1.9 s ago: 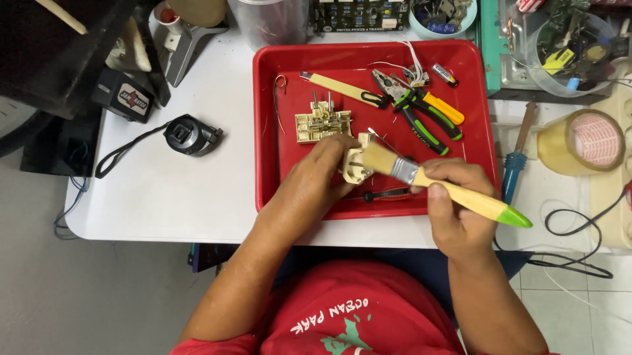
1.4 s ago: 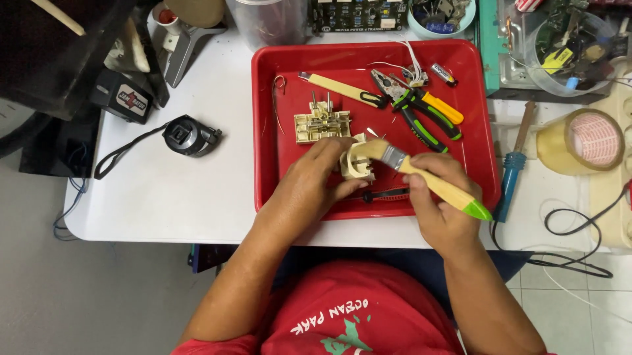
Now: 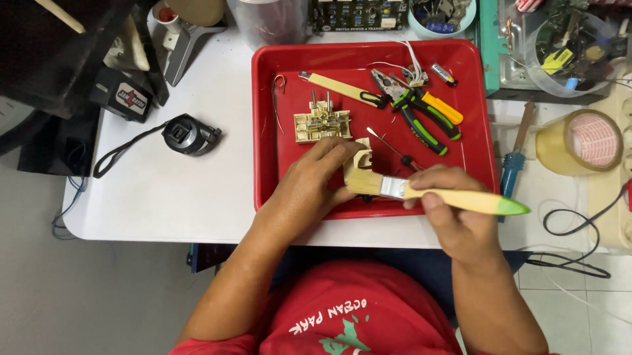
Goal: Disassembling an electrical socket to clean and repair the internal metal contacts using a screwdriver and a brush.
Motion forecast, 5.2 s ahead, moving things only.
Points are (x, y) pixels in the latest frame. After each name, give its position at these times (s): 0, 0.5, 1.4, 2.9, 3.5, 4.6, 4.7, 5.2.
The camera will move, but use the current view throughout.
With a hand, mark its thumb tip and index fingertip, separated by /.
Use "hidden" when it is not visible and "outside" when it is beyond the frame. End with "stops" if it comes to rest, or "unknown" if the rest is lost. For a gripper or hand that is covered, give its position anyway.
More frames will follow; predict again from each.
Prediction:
wooden paintbrush with green tip: (436, 195) (459, 173) (457, 157) (412, 190) (433, 191) (440, 181) (449, 163) (431, 189)
right hand: (427, 196)/(412, 186) (458, 172)/(443, 161) (452, 161)/(448, 148) (396, 182)/(389, 177) (419, 188)/(403, 186) (418, 175)/(414, 165) (436, 153)/(434, 143) (416, 187)/(403, 179)

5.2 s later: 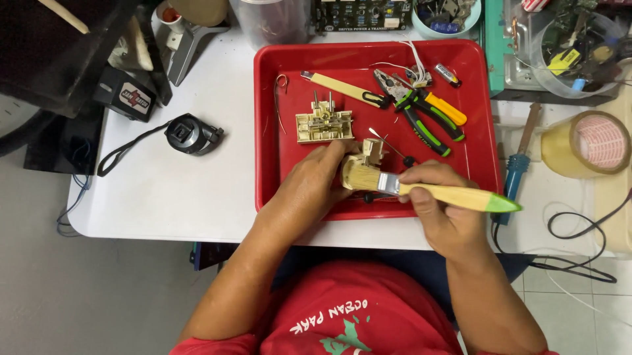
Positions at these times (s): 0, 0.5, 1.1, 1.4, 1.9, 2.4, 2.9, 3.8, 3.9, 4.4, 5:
wooden paintbrush with green tip: (433, 191) (410, 200) (411, 193) (415, 194) (460, 175) (504, 176) (488, 174) (451, 192) (424, 188) (420, 175) (410, 182)
empty cream plastic socket housing half: (361, 165) (362, 167) (362, 165) (362, 165) (362, 164) (367, 163) (375, 165) (367, 163) stops
left hand: (355, 194)/(360, 147) (355, 195)/(365, 149) (352, 197)/(363, 150) (352, 196)/(364, 150) (355, 191)/(361, 145) (367, 190)/(351, 153) (357, 187)/(355, 150) (353, 191)/(360, 147) stops
right hand: (417, 189)/(404, 180) (390, 196)/(381, 189) (393, 191)/(386, 184) (396, 190)/(387, 181) (448, 166)/(437, 162) (505, 178)/(495, 167) (483, 181)/(483, 165) (434, 189)/(423, 179) (410, 189)/(402, 180) (409, 169)/(403, 162) (396, 179)/(394, 168)

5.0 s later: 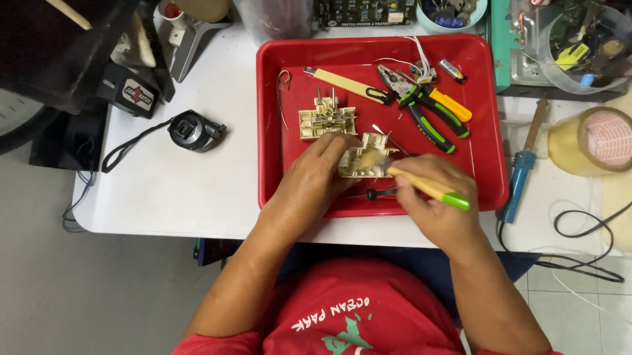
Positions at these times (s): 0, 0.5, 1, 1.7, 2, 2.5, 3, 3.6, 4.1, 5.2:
wooden paintbrush with green tip: (413, 178) (414, 183) (431, 189) (418, 194) (413, 181) (408, 170) (424, 181) (421, 175) (448, 181) (414, 180)
right hand: (399, 175)/(396, 164) (405, 181)/(399, 171) (416, 186)/(404, 178) (400, 190)/(393, 177) (397, 175)/(387, 170) (395, 164)/(389, 163) (410, 177)/(402, 173) (402, 164)/(409, 186) (433, 181)/(432, 171) (402, 176)/(392, 170)

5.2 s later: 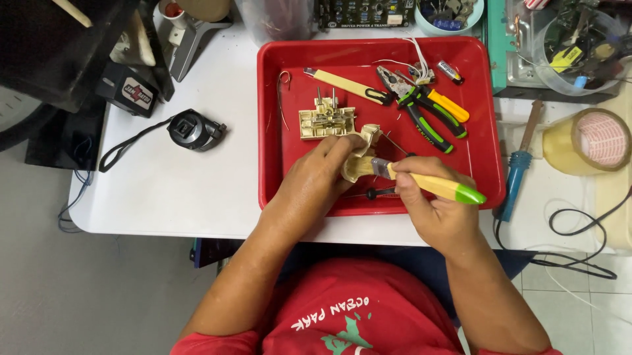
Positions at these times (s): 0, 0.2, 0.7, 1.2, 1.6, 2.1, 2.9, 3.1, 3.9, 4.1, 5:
wooden paintbrush with green tip: (415, 178) (418, 174) (428, 173) (456, 188) (455, 197) (481, 191) (579, 176) (575, 167) (423, 163) (434, 166) (445, 150)
empty cream plastic socket housing half: (361, 153) (362, 154) (361, 155) (370, 150) (370, 151) (372, 157) (421, 219) (377, 149) (370, 126) (366, 124) (365, 122)
left hand: (351, 183)/(364, 144) (353, 184)/(364, 143) (354, 186)/(364, 144) (352, 180)/(349, 136) (351, 184)/(350, 139) (360, 185)/(354, 143) (384, 231)/(397, 211) (363, 179)/(365, 139) (355, 155)/(355, 111) (354, 152)/(355, 110) (351, 151)/(356, 105)
right hand: (402, 175)/(393, 169) (410, 168)/(399, 166) (418, 166)/(410, 160) (445, 191)/(438, 179) (445, 202)/(438, 189) (468, 186)/(466, 178) (629, 191)/(594, 184) outside/(583, 165) (405, 157)/(412, 143) (420, 165)/(424, 149) (428, 139)/(423, 135)

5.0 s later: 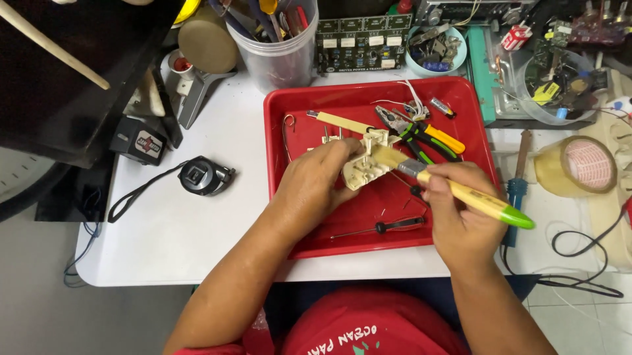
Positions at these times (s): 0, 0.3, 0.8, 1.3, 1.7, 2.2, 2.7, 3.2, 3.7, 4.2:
wooden paintbrush with green tip: (451, 186) (447, 182) (483, 207) (473, 213) (499, 222) (442, 238) (432, 211) (442, 210) (523, 220) (500, 213)
empty cream plastic socket housing half: (371, 161) (370, 161) (374, 159) (375, 160) (381, 161) (382, 162) (382, 162) (384, 165) (379, 160) (378, 160)
right hand: (435, 177)/(429, 173) (432, 174)/(428, 170) (477, 205)/(473, 189) (458, 205)/(454, 193) (493, 219)/(500, 205) (426, 236)/(428, 218) (417, 202)/(411, 195) (426, 199)/(422, 193) (516, 215)/(511, 198) (495, 215)/(486, 202)

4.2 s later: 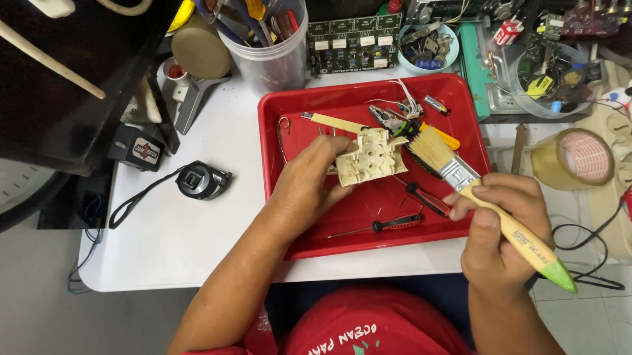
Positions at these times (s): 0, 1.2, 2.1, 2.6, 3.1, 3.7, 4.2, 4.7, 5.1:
wooden paintbrush with green tip: (491, 207) (431, 181) (537, 206) (486, 217) (443, 215) (440, 193) (448, 190) (435, 187) (395, 185)
empty cream plastic socket housing half: (370, 159) (362, 159) (375, 165) (359, 199) (357, 192) stops
left hand: (357, 178)/(351, 150) (357, 180)/(353, 147) (362, 192)/(353, 152) (339, 224)/(343, 188) (337, 221)/(341, 179) (336, 220)/(342, 180) (340, 220)/(343, 180) (347, 217)/(335, 183) (341, 221)/(345, 180)
right hand: (485, 209)/(477, 197) (420, 179)/(423, 169) (532, 204)/(538, 192) (477, 220)/(486, 208) (435, 215)/(434, 206) (429, 189)/(422, 186) (435, 188)/(430, 188) (427, 190)/(425, 186) (388, 190)/(385, 189)

